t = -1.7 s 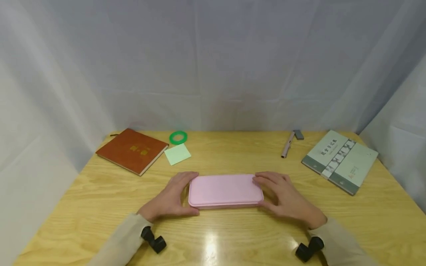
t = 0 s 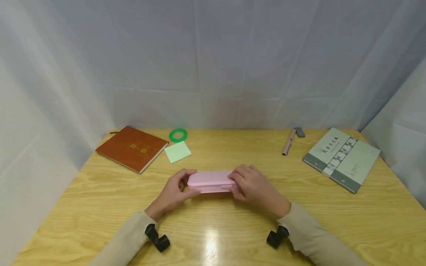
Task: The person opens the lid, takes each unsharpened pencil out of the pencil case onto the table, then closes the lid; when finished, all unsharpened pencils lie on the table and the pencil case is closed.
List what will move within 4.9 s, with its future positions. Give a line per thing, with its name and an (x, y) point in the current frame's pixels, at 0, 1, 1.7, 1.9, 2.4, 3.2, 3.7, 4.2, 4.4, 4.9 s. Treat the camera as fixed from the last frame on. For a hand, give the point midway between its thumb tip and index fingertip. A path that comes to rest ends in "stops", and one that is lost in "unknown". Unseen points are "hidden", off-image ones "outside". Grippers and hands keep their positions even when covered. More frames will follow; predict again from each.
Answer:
dark blue pencil: hidden (225, 178) (225, 178) (225, 178) (225, 178) (225, 180) (266, 177) (291, 182) stops
right hand: (224, 180) (224, 151) (229, 140) (232, 155) (235, 177) (233, 181) (272, 178) (296, 182) (287, 180) (249, 176)

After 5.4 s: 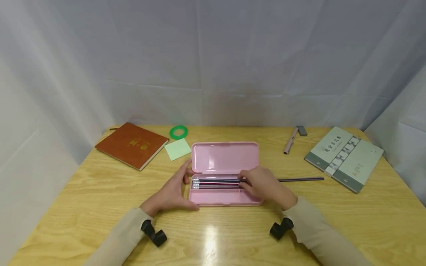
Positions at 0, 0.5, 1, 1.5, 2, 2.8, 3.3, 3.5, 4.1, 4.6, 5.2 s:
dark blue pencil: (226, 180) (245, 177) (297, 190) (294, 185) stops
dark blue pencil: (226, 181) (226, 181) (226, 181) (226, 181) (226, 181) (226, 180) (241, 176) (271, 182) (295, 190) (295, 186) (295, 186)
right hand: (233, 181) (254, 180) (304, 190) (290, 182) (274, 177) (232, 178) (250, 175) (277, 181) (300, 189) (286, 183) (244, 179)

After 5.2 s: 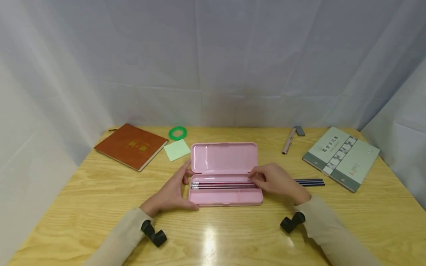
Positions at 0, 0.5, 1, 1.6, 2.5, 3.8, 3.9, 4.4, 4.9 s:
red pencil: (224, 183) (225, 182) (228, 176) (292, 188) stops
dark blue pencil: (224, 185) (224, 185) (224, 185) (224, 185) (224, 185) (239, 179) (253, 179) (298, 196) (295, 191)
right hand: (243, 178) (232, 180) (237, 178) (299, 189) (279, 184) (249, 177) (260, 178) (304, 195) (295, 187)

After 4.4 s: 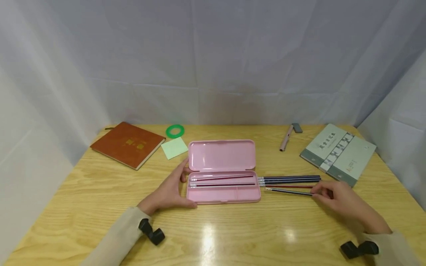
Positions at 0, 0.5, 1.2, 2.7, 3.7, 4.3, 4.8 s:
red pencil: (222, 178) (222, 178) (222, 178) (293, 189) stops
right hand: (302, 192) (293, 184) (250, 175) (306, 190) (300, 188) (252, 181) (235, 180)

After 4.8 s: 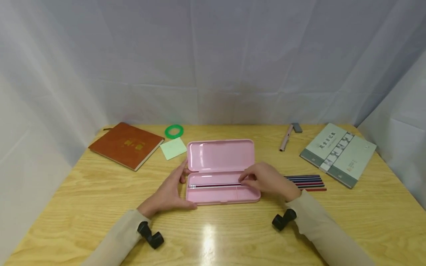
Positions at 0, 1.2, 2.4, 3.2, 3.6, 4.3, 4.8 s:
red pencil: (222, 185) (222, 185) (298, 201) (294, 194) stops
pale green pencil: (222, 187) (222, 187) (222, 187) (222, 187) (222, 187) (222, 187) (232, 181)
right hand: (234, 181) (233, 182) (310, 200) (289, 188) (261, 177) (228, 184) (237, 180)

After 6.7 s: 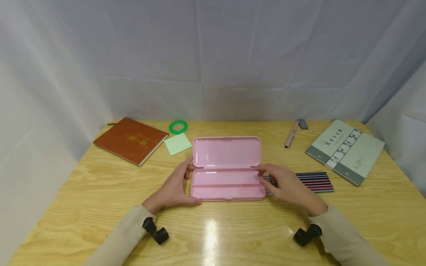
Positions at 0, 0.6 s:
right hand: (250, 174) (254, 146)

